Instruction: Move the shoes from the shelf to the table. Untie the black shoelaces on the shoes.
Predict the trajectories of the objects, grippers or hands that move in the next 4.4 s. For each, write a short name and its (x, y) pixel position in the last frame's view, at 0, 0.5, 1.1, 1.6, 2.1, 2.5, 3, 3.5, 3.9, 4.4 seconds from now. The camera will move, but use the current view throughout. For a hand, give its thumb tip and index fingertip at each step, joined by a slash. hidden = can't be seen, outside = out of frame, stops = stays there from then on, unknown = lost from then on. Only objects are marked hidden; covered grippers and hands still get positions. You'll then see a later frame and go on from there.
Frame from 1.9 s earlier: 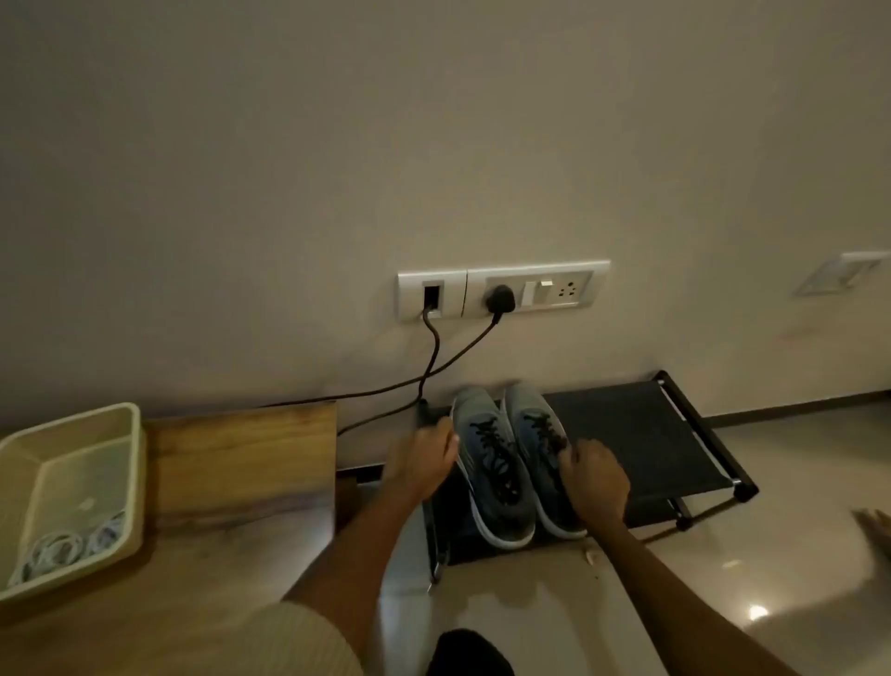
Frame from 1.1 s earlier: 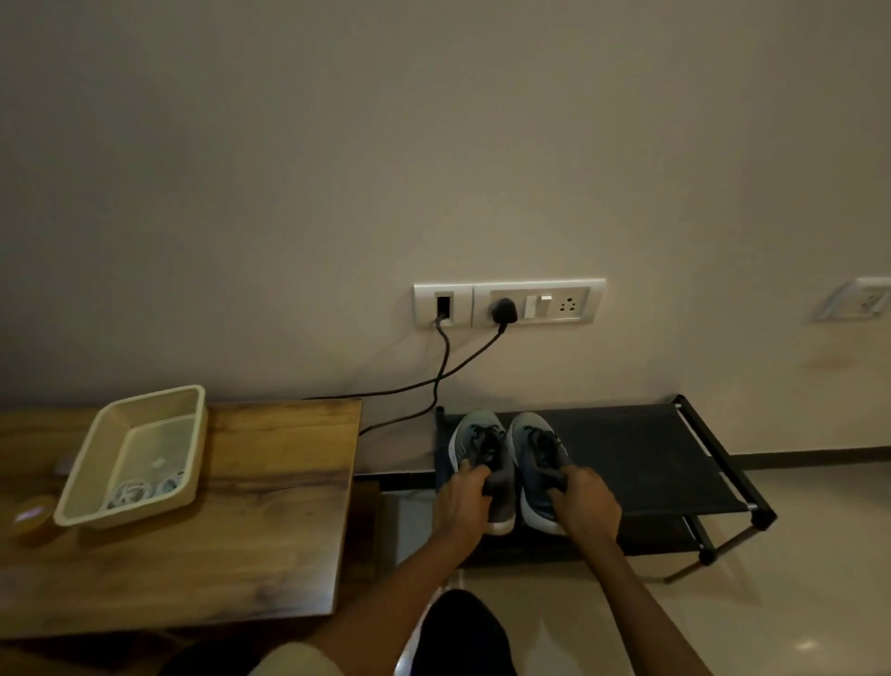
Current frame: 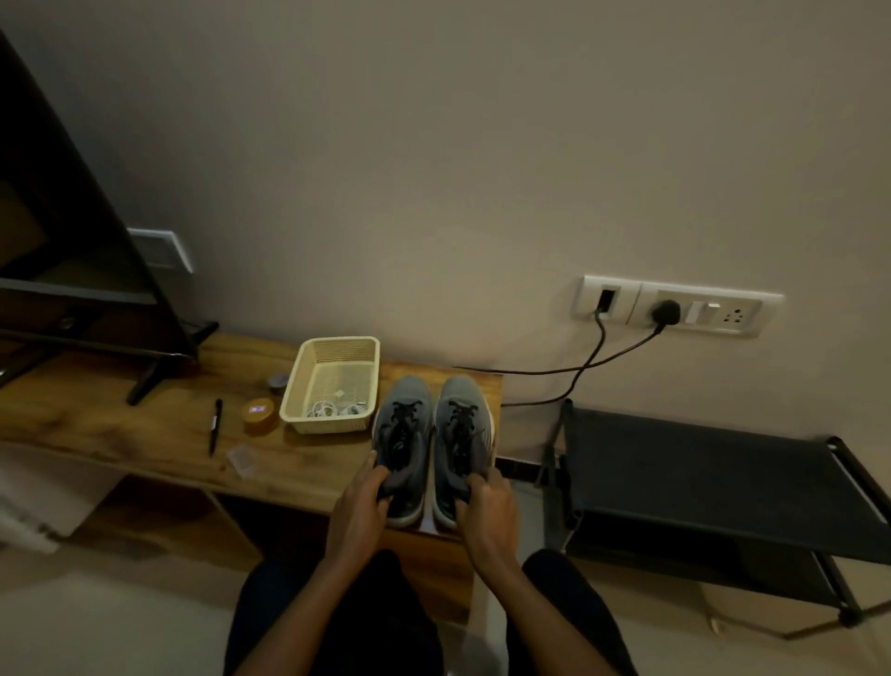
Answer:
grey sneaker: (402, 446) (406, 423) stops
left hand: (383, 503)/(394, 488) (424, 447)/(410, 419) (439, 416)/(441, 416) (437, 413)/(439, 413) (351, 362)/(369, 361) (343, 374)/(330, 359) (460, 430)/(462, 411) (458, 432)/(455, 427) (438, 405)/(436, 396) (457, 436)/(454, 430)
right hand: (464, 497)/(464, 490) (481, 431)/(482, 434) (461, 427)/(456, 428) (476, 422)/(466, 422) (511, 371)/(520, 367) (582, 349)/(576, 343) (501, 415)/(501, 410) (467, 422)/(480, 423) (470, 425)/(477, 431) (467, 426)/(473, 433)

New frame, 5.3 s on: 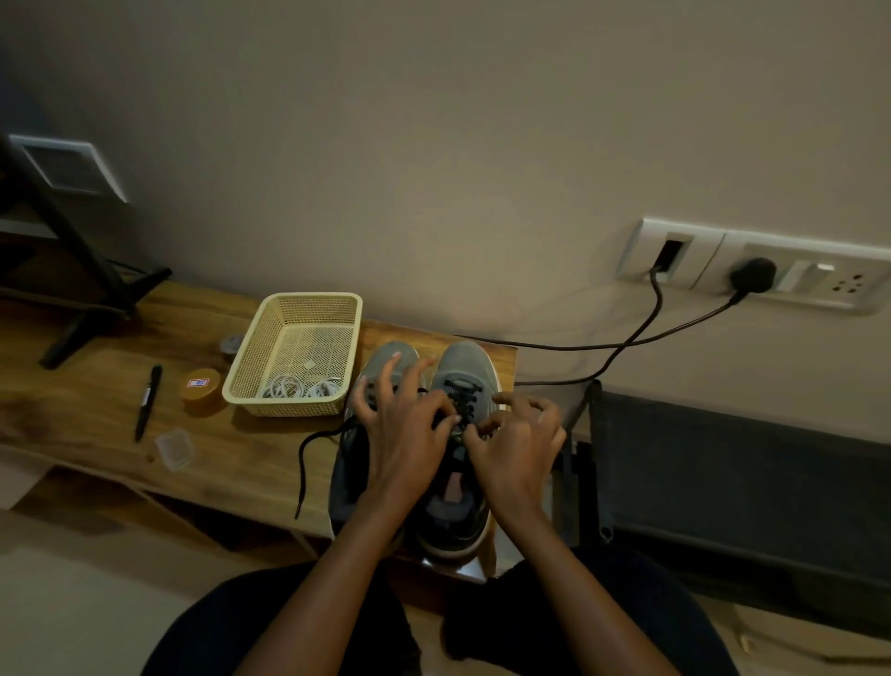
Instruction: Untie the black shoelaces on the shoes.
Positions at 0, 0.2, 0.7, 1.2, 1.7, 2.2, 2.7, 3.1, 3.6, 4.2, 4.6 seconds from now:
left hand: (453, 418)/(448, 415) (421, 390)/(417, 393) (455, 436)/(452, 429) (437, 406)/(437, 386) (444, 415)/(440, 411) (456, 432)/(457, 412) (422, 396)/(421, 400) (459, 438)/(455, 429) (451, 408)/(452, 405) (449, 427)/(432, 421) (445, 423)/(434, 429)
right hand: (470, 423)/(478, 433) (471, 424)/(477, 436) (470, 422)/(477, 430) (471, 423)/(478, 430) (469, 425)/(475, 434) (470, 423)/(476, 431) (471, 426)/(478, 436) (469, 425)/(476, 432) (475, 423)/(479, 424) (456, 412)/(457, 410) (461, 410)/(463, 411)

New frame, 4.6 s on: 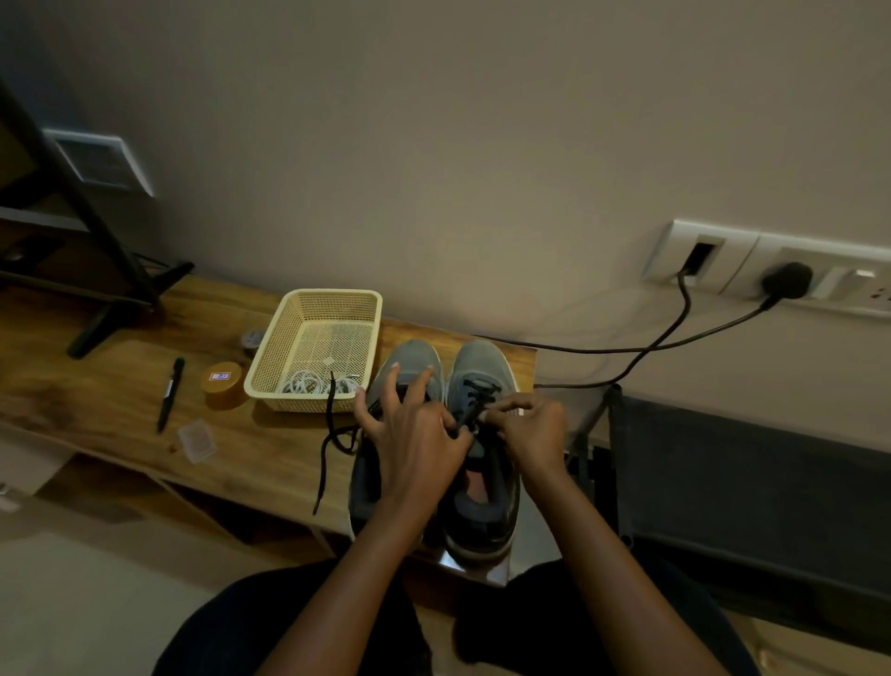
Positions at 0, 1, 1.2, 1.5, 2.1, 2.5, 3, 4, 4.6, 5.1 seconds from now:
right hand: (483, 411)/(485, 412) (516, 402)/(511, 392) (476, 433)/(474, 429) (503, 403)/(504, 404) (481, 423)/(483, 423) (476, 421)/(475, 413) (487, 417)/(486, 419) (467, 414)/(466, 418) (466, 416)/(469, 418) (492, 430)/(498, 444)

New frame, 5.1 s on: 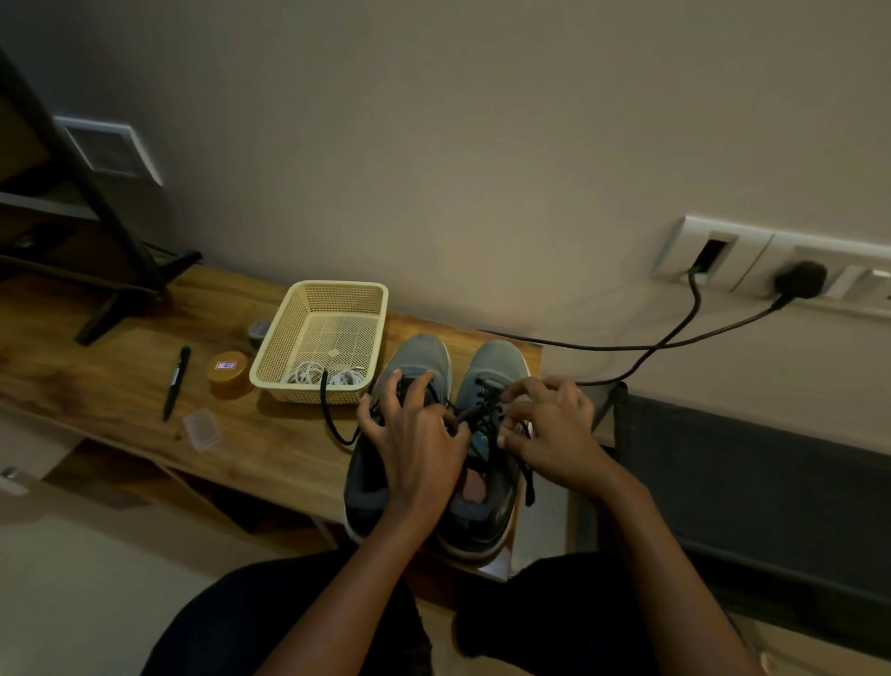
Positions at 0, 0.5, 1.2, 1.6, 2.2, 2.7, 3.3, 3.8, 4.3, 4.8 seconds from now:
left hand: (463, 420)/(452, 424) (456, 416)/(445, 421) (474, 438)/(476, 413) (483, 421)/(483, 413) (487, 411)/(504, 390) (479, 395)/(477, 393) (485, 436)/(484, 425) (481, 400)/(491, 381) (485, 427)/(485, 420) (459, 393)/(455, 351)
right hand: (496, 425)/(503, 439) (487, 421)/(489, 427) (480, 427)/(505, 422) (505, 424)/(515, 429) stops

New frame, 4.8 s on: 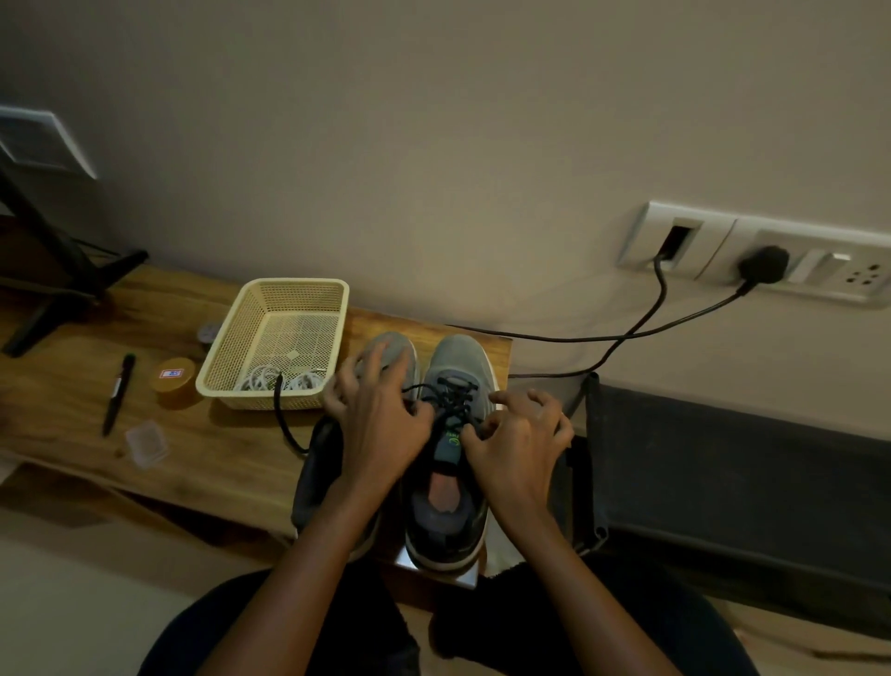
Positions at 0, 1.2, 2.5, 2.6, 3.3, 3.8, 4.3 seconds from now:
left hand: (420, 394)/(415, 349) (452, 433)/(448, 422) (358, 347)/(354, 337) (359, 351)/(340, 324) (430, 425)/(414, 423) (432, 433)/(410, 410) (429, 420)/(412, 418)
right hand: (468, 422)/(477, 428) (468, 422)/(479, 428) (462, 417)/(473, 430) (466, 394)/(479, 414) (465, 382)/(464, 388) (451, 411)/(454, 402) (470, 404)/(470, 393)

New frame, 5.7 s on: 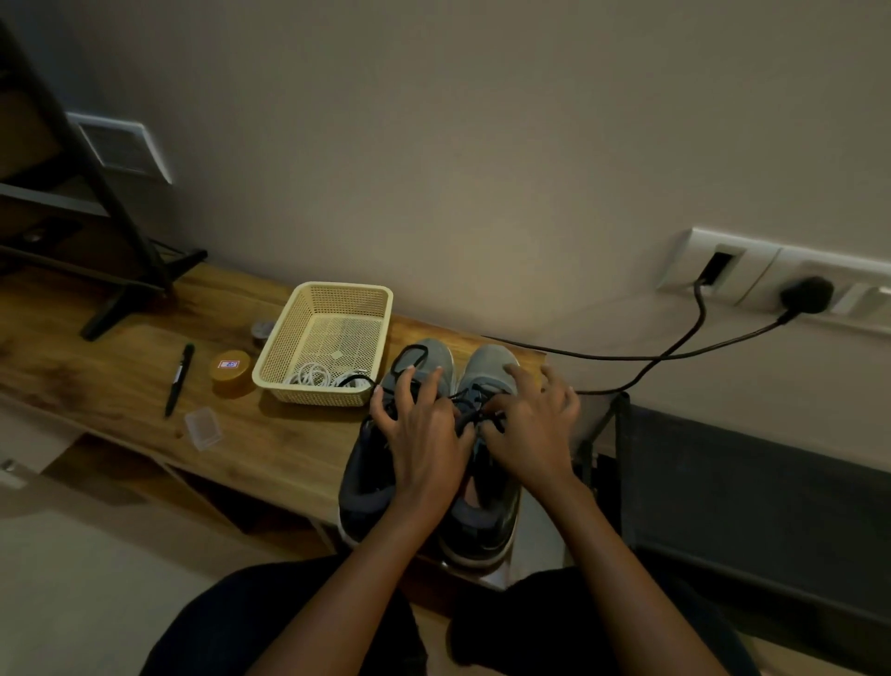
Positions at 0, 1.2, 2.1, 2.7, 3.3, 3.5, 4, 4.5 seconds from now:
black shoelace: (476, 404) (475, 404) (477, 402) (475, 403) (472, 403) (476, 402) (494, 404) (501, 411)
left hand: (470, 421)/(454, 423) (470, 416)/(456, 420) (469, 417)/(454, 417) (469, 417)/(455, 420) (470, 417)/(456, 420) (468, 416)/(455, 422) (477, 424)/(468, 387) (481, 435)/(484, 417)
right hand: (486, 414)/(484, 405) (488, 404)/(485, 404) (485, 407)/(485, 405) (488, 413)/(485, 411) (484, 415)/(485, 414) (500, 417)/(498, 417) (541, 389)/(547, 373) (497, 424)/(508, 439)

